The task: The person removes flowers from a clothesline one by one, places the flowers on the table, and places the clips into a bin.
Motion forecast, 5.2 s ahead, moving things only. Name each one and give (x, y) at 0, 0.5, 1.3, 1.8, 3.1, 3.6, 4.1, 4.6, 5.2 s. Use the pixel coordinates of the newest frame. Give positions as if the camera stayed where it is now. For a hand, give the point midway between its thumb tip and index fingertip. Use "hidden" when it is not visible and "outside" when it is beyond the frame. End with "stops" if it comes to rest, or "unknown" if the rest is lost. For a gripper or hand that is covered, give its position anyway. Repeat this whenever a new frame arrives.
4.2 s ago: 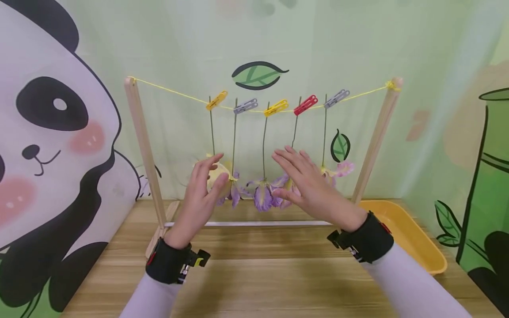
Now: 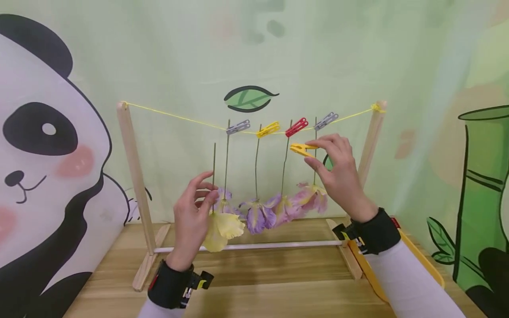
yellow artificial flower: (222, 229) (228, 235) (231, 236) (235, 252) (202, 263) hidden hidden hidden (213, 289)
yellow clothespin: (303, 149) (346, 165) (384, 178) (390, 185) (381, 225) (378, 234) (378, 244) (378, 256) (378, 256)
left hand: (217, 181) (224, 193) (231, 202) (241, 214) (247, 267) (249, 275) (248, 275) (249, 269) (248, 230)
right hand: (300, 153) (341, 168) (374, 179) (378, 185) (370, 223) (368, 232) (368, 239) (367, 238) (353, 216)

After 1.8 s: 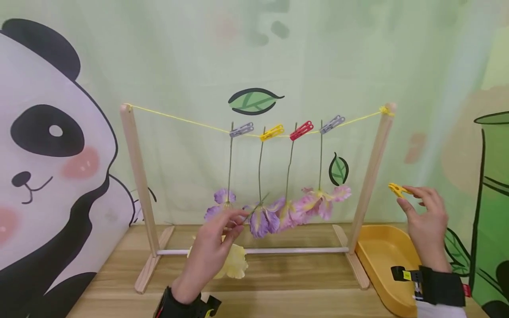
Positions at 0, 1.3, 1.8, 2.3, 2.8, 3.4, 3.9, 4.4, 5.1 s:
yellow artificial flower: (231, 261) (200, 270) hidden hidden hidden (210, 298) stops
yellow clothespin: (399, 191) (390, 233) (387, 242) (387, 252) (386, 266) (386, 266) (386, 266) hidden hidden
left hand: (243, 218) (249, 273) (251, 280) (250, 281) (251, 275) (250, 234) (236, 212) (235, 210) (228, 187)
right hand: (387, 190) (378, 230) (376, 239) (376, 247) (375, 245) (360, 223) (332, 211) (317, 212) (288, 182)

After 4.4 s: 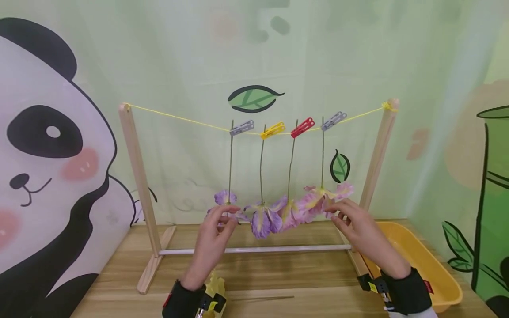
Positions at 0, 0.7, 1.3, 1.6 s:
left hand: (237, 209) (229, 186) (230, 170) (229, 162)
right hand: (319, 210) (290, 180) (265, 141) (254, 131)

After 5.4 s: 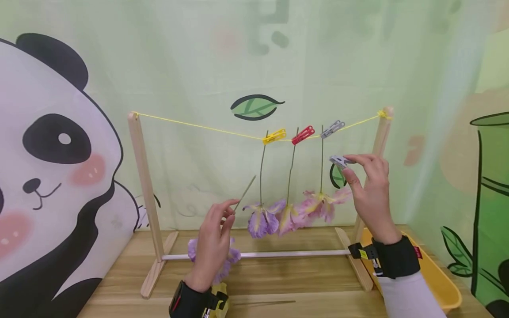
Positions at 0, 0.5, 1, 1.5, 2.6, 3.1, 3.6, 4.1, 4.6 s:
purple artificial flower: (219, 254) (200, 250) (196, 253) (191, 273) (196, 271) (193, 268) stops
gray clothespin: (340, 162) (362, 179) (389, 185) (388, 205) (388, 236) (385, 243) (388, 259) stops
left hand: (236, 204) (246, 214) (262, 239) (258, 262) (253, 267) (254, 265) (257, 263) (269, 247) (266, 233)
right hand: (333, 164) (354, 180) (379, 186) (378, 201) (378, 231) (376, 238) unknown

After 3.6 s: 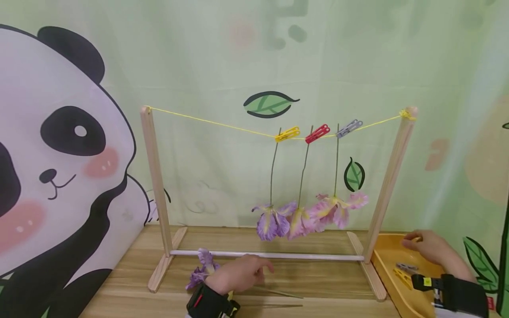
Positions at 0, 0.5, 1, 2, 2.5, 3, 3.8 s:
left hand: (265, 264) (278, 248) (276, 234) (260, 216) (261, 198) (263, 181) (268, 168)

